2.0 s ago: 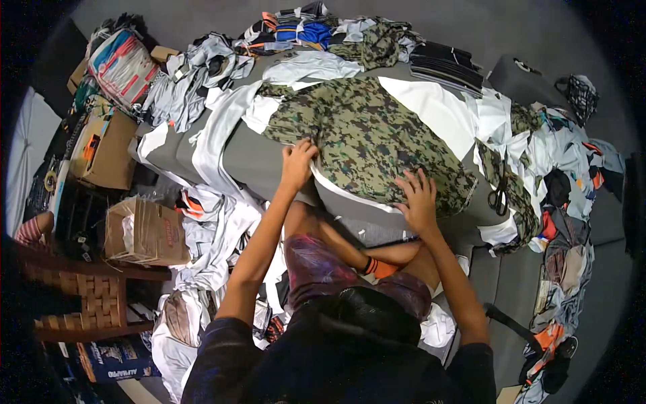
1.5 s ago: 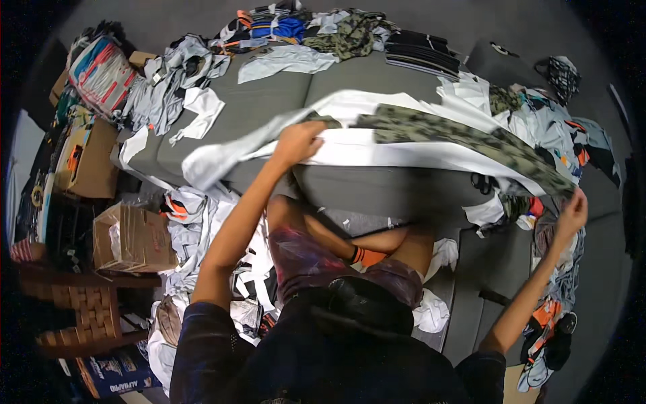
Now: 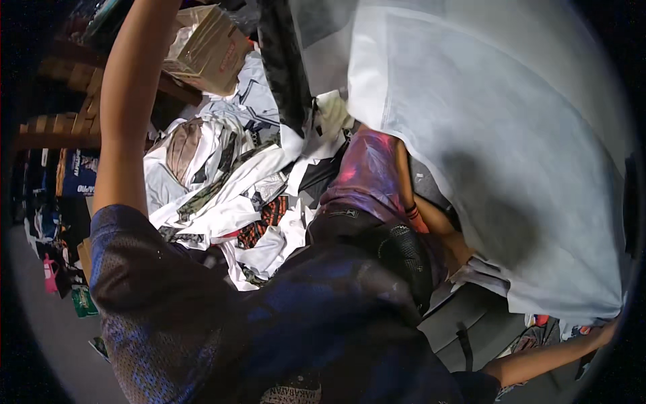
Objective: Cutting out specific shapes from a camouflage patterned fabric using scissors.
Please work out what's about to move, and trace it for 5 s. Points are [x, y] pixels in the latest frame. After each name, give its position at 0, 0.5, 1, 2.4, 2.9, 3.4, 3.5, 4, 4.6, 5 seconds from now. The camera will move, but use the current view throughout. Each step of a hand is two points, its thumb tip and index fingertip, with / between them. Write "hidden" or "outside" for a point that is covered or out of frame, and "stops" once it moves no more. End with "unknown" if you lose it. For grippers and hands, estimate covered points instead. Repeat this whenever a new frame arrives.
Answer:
camouflage-printed white fabric sheet: hidden [490, 137] outside [442, 123] [398, 126] [426, 147] [416, 182] [413, 130] [367, 127] [379, 168]

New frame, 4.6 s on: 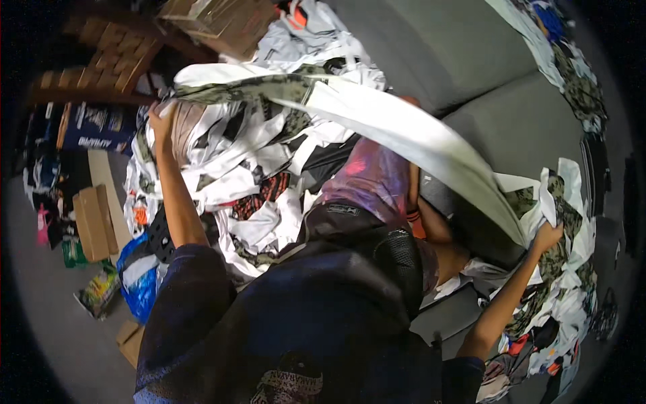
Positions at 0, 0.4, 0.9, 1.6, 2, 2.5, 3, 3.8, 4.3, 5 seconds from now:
camouflage-printed white fabric sheet: [389, 121] [390, 164] [403, 170] [414, 170] [394, 164] [385, 161] [388, 160] [396, 164] [398, 163] [412, 166]
left hand: [173, 107]/[159, 105] [195, 179]/[188, 175] [251, 152]/[240, 143] [492, 96]/[510, 88] [324, 134]/[319, 111] [185, 141]/[184, 126] [207, 118]/[204, 114] [245, 109]/[247, 97] [260, 106]/[258, 106] [381, 116]/[400, 103]

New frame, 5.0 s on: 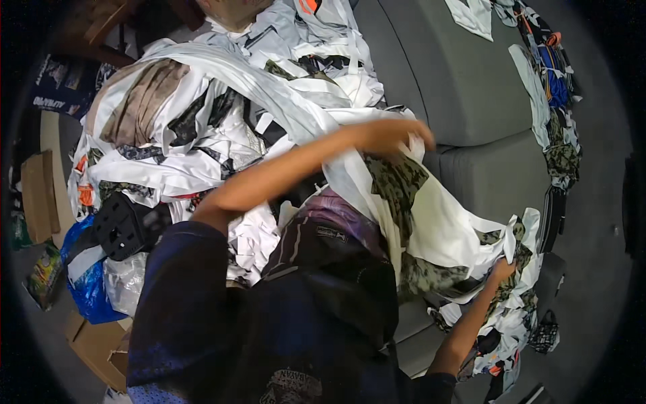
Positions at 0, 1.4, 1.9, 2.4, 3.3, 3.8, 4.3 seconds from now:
camouflage-printed white fabric sheet: [394, 187] [397, 162] [383, 161] [392, 157] [384, 178] [479, 123] [477, 203]
left hand: [391, 143]/[413, 135] [420, 210]/[441, 219] [287, 103]/[284, 92] [340, 58]/[340, 47] [422, 176]/[424, 150] outside [314, 169]/[330, 156]
right hand: [506, 257]/[512, 254] [502, 263]/[507, 263] [502, 259]/[509, 259] [502, 260]/[511, 265] [496, 248]/[501, 243] [522, 270]/[525, 263] [497, 299]/[502, 293]

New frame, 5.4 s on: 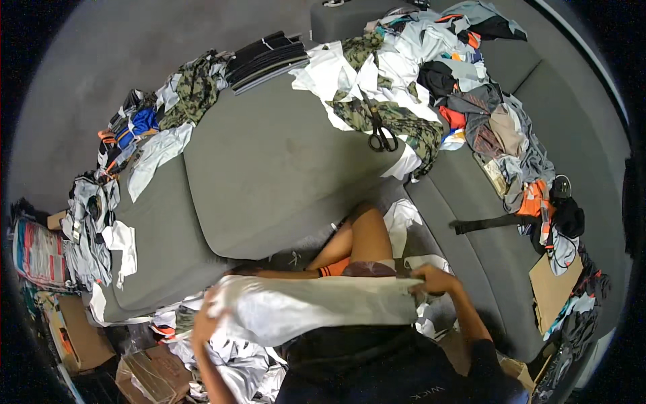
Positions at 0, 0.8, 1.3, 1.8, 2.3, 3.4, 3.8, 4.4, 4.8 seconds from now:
camouflage-printed white fabric sheet: [318, 303] [314, 257] [185, 51] [255, 139] [240, 177] [260, 187] [238, 185] [212, 226] [189, 137]
left hand: [234, 310]/[224, 284] [180, 272]/[188, 256] unknown
right hand: [415, 293]/[415, 284] [467, 218]/[463, 214] outside [401, 94]/[397, 91] [399, 104]/[395, 102] [331, 204]/[324, 185] [371, 125]/[368, 122] [447, 106]/[441, 84] outside

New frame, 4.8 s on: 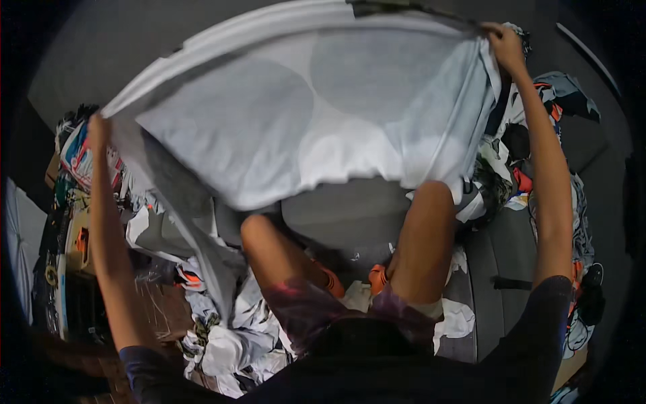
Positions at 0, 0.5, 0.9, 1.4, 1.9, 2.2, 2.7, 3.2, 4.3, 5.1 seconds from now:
camouflage-printed white fabric sheet: [318, 111] [322, 105] [349, 104] [344, 118] [339, 114] [327, 180] [299, 31] [327, 77] [338, 133] [358, 141]
left hand: [116, 117]/[115, 111] [146, 201]/[149, 184] [216, 200]/[217, 180] [254, 163]/[253, 148] [238, 169]/[239, 161] [218, 217]/[223, 207] [129, 90]/[130, 81] [133, 167]/[136, 160] [162, 214]/[163, 208] [155, 221]/[159, 214]
right hand: [496, 36]/[489, 27] [492, 108]/[487, 102] [453, 146]/[456, 138] [431, 133]/[432, 129] [491, 124]/[489, 127] [506, 207]/[510, 199] [476, 23]/[482, 14] [541, 80]/[534, 76] [496, 124]/[493, 114] [490, 143]/[490, 139]

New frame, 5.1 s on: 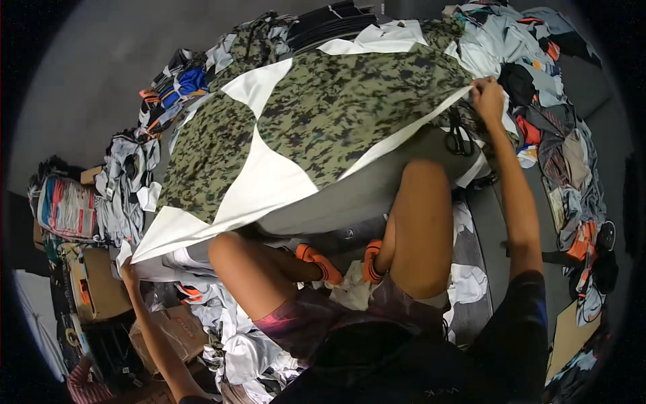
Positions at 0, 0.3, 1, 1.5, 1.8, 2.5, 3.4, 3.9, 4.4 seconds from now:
camouflage-printed white fabric sheet: [308, 121] [301, 127] [297, 128] [308, 127] [319, 128] [315, 108] stops
left hand: [133, 264]/[135, 254] [150, 259]/[152, 249] [293, 199]/[298, 174] [300, 156]/[305, 147] [300, 88]/[294, 78] [207, 172]/[209, 151] [259, 174]/[266, 163] [259, 172]/[267, 162] [272, 176]/[278, 167]
right hand: [475, 91]/[474, 86] [476, 102]/[476, 98] [385, 154]/[388, 151] [363, 99]/[368, 88] [363, 77]/[365, 62] [546, 215]/[553, 206] [563, 212]/[557, 213] [569, 211]/[561, 212] [549, 221]/[557, 207]

